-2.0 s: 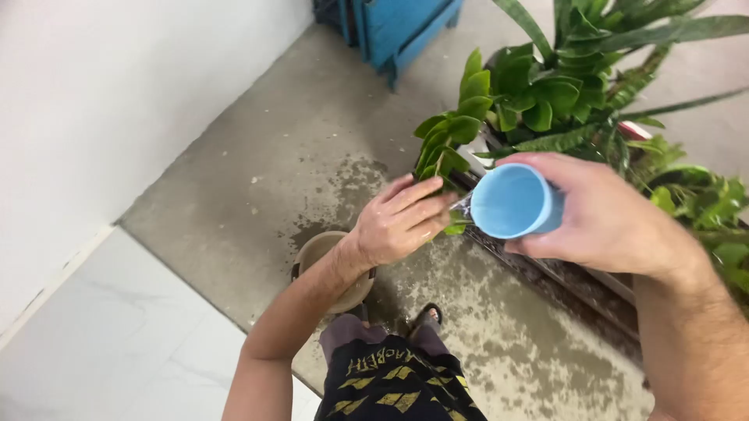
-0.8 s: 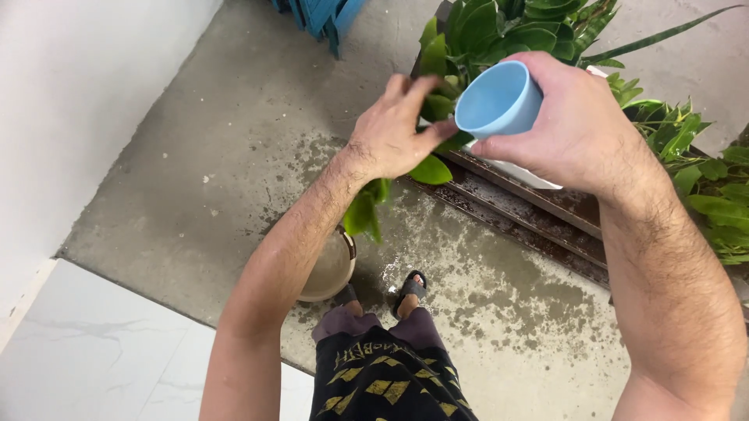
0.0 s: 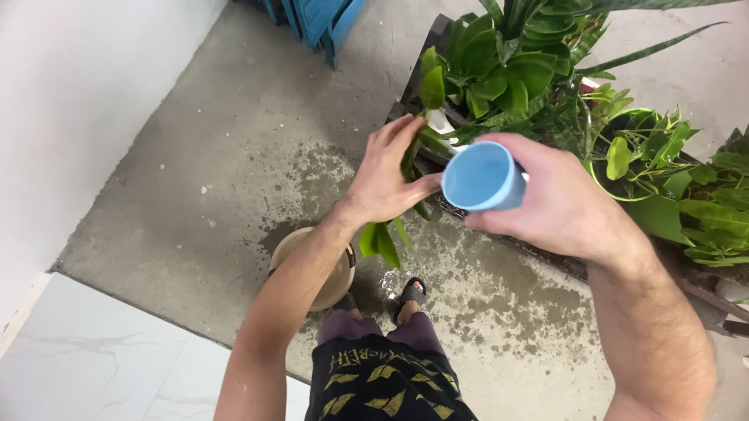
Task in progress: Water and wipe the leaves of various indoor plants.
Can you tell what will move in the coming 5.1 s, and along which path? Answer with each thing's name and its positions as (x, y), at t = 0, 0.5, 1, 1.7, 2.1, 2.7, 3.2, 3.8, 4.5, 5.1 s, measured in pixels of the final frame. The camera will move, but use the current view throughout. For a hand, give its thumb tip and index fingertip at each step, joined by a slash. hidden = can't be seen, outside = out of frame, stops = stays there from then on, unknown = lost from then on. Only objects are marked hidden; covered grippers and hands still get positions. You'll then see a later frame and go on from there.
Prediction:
light blue plastic cup: (482, 178) (658, 114) (617, 2) (578, 22) outside (432, 208) (344, 248) (318, 252) (350, 257) (517, 298)
left hand: (441, 188)/(414, 116) (414, 20)/outside (477, 81)/(477, 59) (496, 103)/(502, 45) (456, 94)/outside (289, 220)/(280, 218) (289, 258)/(283, 256) (303, 254)/(299, 252) (345, 246)/(356, 245) (500, 275)/(512, 287)
right hand: (472, 224)/(473, 152) (623, 170)/(651, 75) (609, 73)/outside (598, 79)/outside (550, 56)/outside (435, 233)/(433, 188) (344, 259)/(349, 235) (321, 265)/(321, 244) (336, 268)/(353, 238) (507, 311)/(540, 280)

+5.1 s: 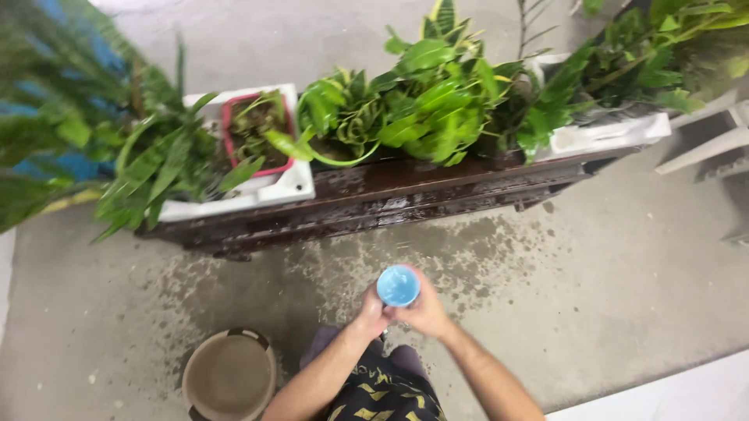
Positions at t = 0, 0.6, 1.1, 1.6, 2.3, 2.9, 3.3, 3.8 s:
light blue plastic cup: (398, 287) (576, 41) outside (657, 30) (647, 32) (658, 23) (619, 6) (608, 26)
left hand: (383, 274)/(397, 276) (509, 29)/(512, 57) (540, 13)/(537, 40) (580, 71)/(568, 69) (569, 78)/(553, 79) (579, 34)/(578, 16) (542, 39)/(538, 38) (567, 48)/(560, 46)
right hand: (388, 309)/(397, 266) (563, 81)/(573, 19) (600, 33)/outside (653, 60)/(651, 16) (646, 61)/(643, 19) (651, 47)/(649, 15) (619, 32)/outside (615, 45)/(608, 10)

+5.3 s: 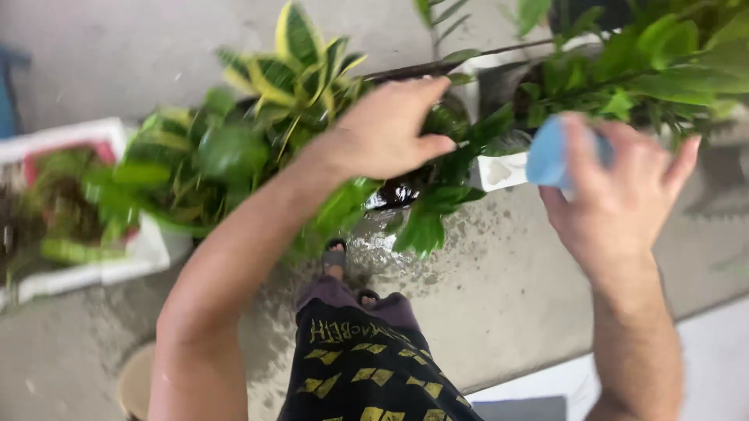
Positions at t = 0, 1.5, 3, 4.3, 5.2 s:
light blue plastic cup: (559, 153) (229, 330) (208, 363) (748, 225) outside
left hand: (441, 148)/(433, 79) (229, 363)/(233, 361) (221, 365)/(194, 347) (686, 229)/(691, 209) outside
right hand: (552, 167)/(566, 109) (239, 329)/(217, 323) (202, 385)/(195, 350) (723, 248)/outside outside

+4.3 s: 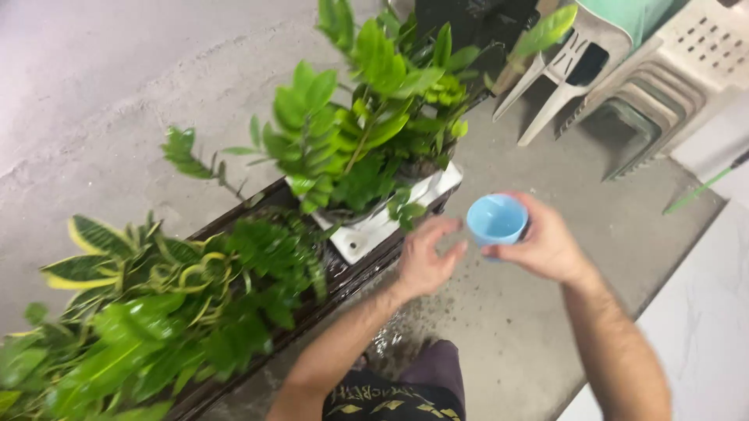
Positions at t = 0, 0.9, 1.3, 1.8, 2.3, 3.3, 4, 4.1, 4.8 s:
light blue plastic cup: (496, 221) (500, 20) (458, 27) (401, 29) outside (437, 111) (445, 162) (444, 161) (442, 130)
left hand: (462, 244)/(456, 224) (474, 91)/(462, 79) (452, 124)/(443, 98) (385, 93)/(365, 78) (386, 41)/(376, 58) (400, 232)/(384, 232) (383, 211)/(374, 208) (383, 211)/(375, 207) (406, 222)/(407, 233)
right hand: (489, 251)/(492, 202) (513, 56)/(486, 9) (479, 55)/(442, 18) (427, 48)/(385, 22) (425, 16)/outside (453, 128)/(422, 112) (460, 175)/(430, 165) (459, 174)/(431, 165) (459, 145)/(428, 130)

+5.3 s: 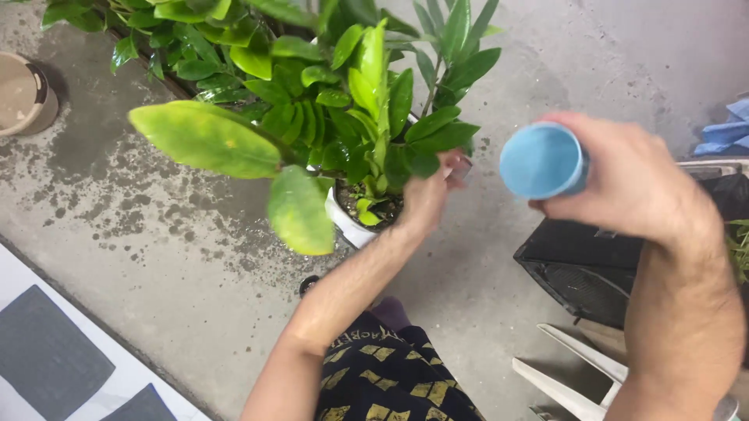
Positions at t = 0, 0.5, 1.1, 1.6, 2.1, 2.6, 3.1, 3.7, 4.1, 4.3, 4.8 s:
light blue plastic cup: (544, 161) (498, 100) (514, 104) (510, 124) (469, 106) (482, 98) (506, 176) (579, 168) (495, 296) (438, 362) (317, 309)
left hand: (441, 156)/(456, 152) (437, 139)/(418, 113) (495, 153)/(464, 72) (461, 183)/(449, 114) (383, 135)/(421, 86) (418, 111)/(408, 68) (467, 253)/(479, 181) (438, 282)/(450, 228) (283, 303)/(290, 291) (207, 312)/(208, 309) (101, 299)/(102, 299)
right hand: (542, 208)/(537, 129) (503, 146)/(494, 74) (520, 151)/(501, 78) (525, 176)/(491, 99) (486, 154)/(453, 67) (487, 155)/(463, 47) (516, 221)/(496, 128) (558, 198)/(611, 128) (479, 302)/(494, 284) (423, 359)/(428, 350) (300, 313)/(311, 302)

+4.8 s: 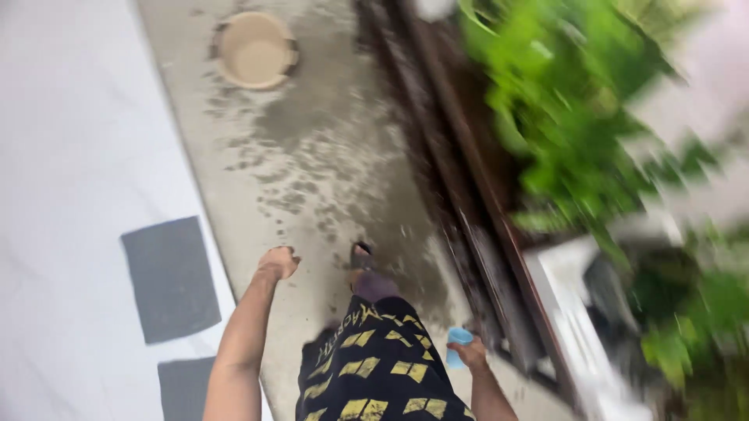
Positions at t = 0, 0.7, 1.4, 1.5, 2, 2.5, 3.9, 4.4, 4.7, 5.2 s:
light blue plastic cup: (459, 345) (355, 151) (298, 67) (298, 68) (288, 83) outside outside outside outside outside
left hand: (300, 258)/(293, 256) (228, 142)/(222, 143) (254, 68)/(253, 70) (258, 61)/(259, 63) (270, 49)/(270, 51) (268, 10)/(271, 25) outside outside outside outside
right hand: (443, 341)/(450, 334) (345, 160)/(360, 146) (297, 77)/(307, 57) (299, 74)/(305, 60) (285, 89)/(299, 72) (266, 4)/outside outside outside outside outside

